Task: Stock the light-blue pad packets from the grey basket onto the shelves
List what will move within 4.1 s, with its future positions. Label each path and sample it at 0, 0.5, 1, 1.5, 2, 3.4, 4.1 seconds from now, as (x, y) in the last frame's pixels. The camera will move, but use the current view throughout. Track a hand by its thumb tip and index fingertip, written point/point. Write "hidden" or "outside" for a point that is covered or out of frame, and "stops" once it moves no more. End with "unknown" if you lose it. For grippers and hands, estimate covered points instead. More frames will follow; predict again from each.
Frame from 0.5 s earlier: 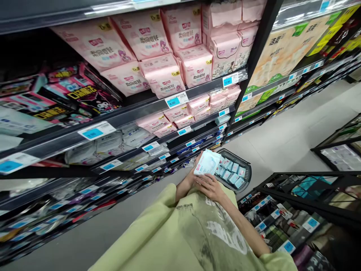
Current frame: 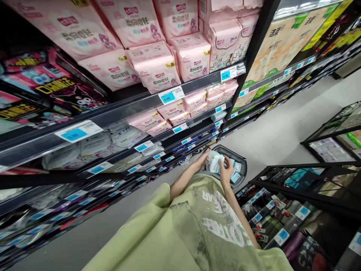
light-blue pad packet: (216, 162) (208, 167) (184, 142) (171, 138) hidden hidden (190, 121)
left hand: (211, 150)/(214, 156) (206, 169)/(207, 160) (184, 149)/(180, 138) (172, 144)/(167, 135) unknown
right hand: (220, 160)/(223, 156) (215, 159)/(213, 159) (217, 162)/(215, 161) (216, 165)/(214, 165) (214, 172)/(212, 171) (217, 180)/(214, 180) (217, 181)/(214, 182)

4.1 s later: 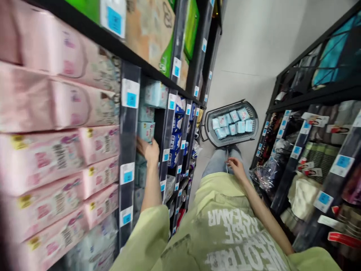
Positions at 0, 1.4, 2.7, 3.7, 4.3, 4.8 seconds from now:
light-blue pad packet: hidden (233, 127) (219, 155) (218, 157) (222, 155) (221, 156)
left hand: (155, 139)/(140, 135) (223, 154)/(224, 151) (208, 156)/(206, 147) (207, 159)/(207, 149) (212, 156)/(211, 149) (212, 158)/(211, 148)
right hand: (230, 160)/(229, 160) (234, 130)/(236, 132) (231, 157)/(231, 152) (229, 157)/(229, 151) (233, 156)/(233, 151) (234, 156)/(233, 151)

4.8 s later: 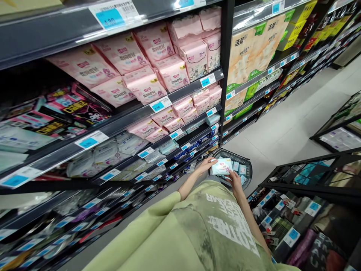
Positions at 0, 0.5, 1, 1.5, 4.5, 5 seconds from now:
light-blue pad packet: (221, 166) (221, 167) (215, 168) (201, 168) hidden hidden
left hand: (218, 161)/(217, 160) (218, 161)/(217, 160) (213, 173)/(211, 163) (199, 177)/(197, 165) unknown
right hand: (229, 170)/(228, 171) (228, 170)/(228, 171) (222, 174)/(224, 170) (204, 177)/(206, 165) (202, 156)/(202, 153) (226, 170)/(231, 172)

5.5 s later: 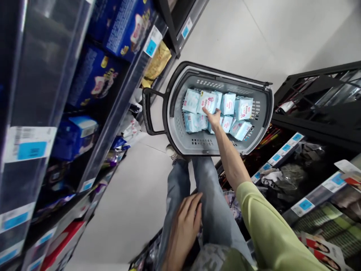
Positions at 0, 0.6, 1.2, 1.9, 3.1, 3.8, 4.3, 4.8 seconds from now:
light-blue pad packet: (207, 102) (198, 194) hidden hidden hidden hidden hidden hidden
left hand: (198, 205)/(204, 194) (184, 217)/(166, 188) unknown
right hand: (204, 108)/(215, 108) (190, 207)/(190, 185) unknown

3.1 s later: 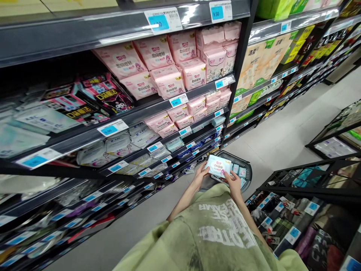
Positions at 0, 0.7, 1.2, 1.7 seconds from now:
light-blue pad packet: (219, 166) (220, 167) (207, 166) (206, 167)
right hand: (225, 172)/(227, 169) (225, 172)/(227, 169) (210, 186)/(206, 179) (213, 185)/(213, 173)

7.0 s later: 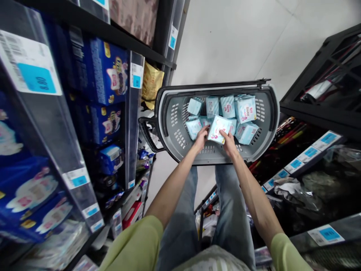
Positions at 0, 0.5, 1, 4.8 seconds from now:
light-blue pad packet: (219, 129) (217, 134) (212, 149) hidden
left hand: (208, 131)/(211, 126) (211, 135)/(211, 131) (206, 154)/(203, 135) unknown
right hand: (219, 131)/(220, 126) (228, 130)/(230, 127) (219, 146)/(226, 134) unknown

